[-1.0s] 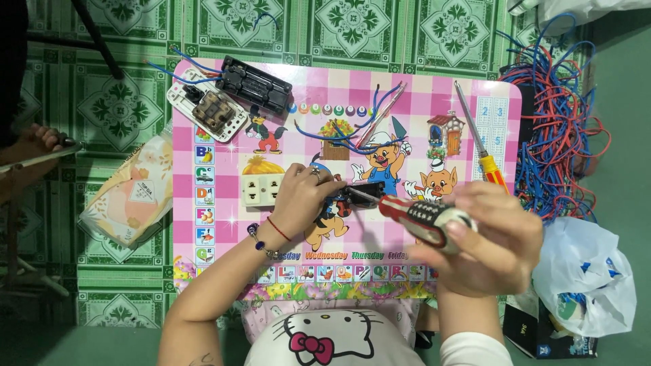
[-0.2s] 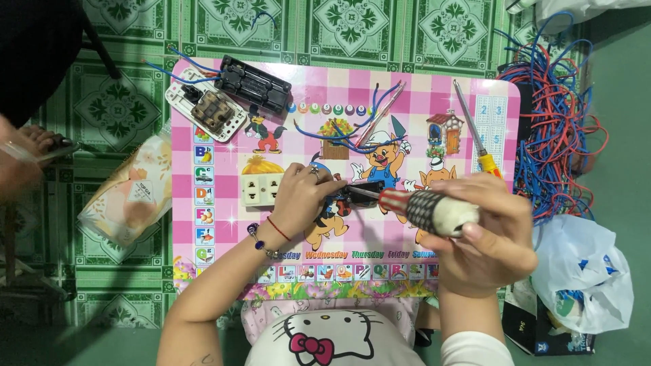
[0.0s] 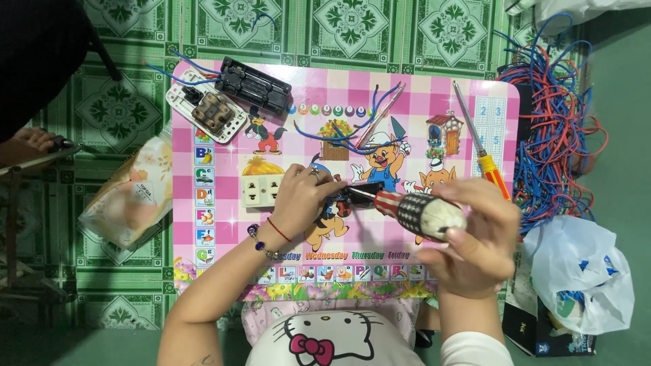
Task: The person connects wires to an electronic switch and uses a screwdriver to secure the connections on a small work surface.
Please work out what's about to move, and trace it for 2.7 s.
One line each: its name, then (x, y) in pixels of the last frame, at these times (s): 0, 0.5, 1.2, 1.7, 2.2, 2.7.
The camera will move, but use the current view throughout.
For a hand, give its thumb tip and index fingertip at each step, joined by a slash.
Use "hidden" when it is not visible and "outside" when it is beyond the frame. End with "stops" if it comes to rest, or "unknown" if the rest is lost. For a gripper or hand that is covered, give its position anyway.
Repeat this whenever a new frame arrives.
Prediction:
left hand: (332, 189)/(345, 181) (331, 190)/(345, 180) (331, 187)/(343, 179) (330, 187)/(343, 179) (346, 203)/(348, 180) (347, 204)/(346, 180)
right hand: (416, 254)/(444, 234) (439, 233)/(469, 220) (410, 262)/(441, 244) (394, 232)/(423, 214) (406, 250)/(419, 222) (385, 239)/(437, 203)

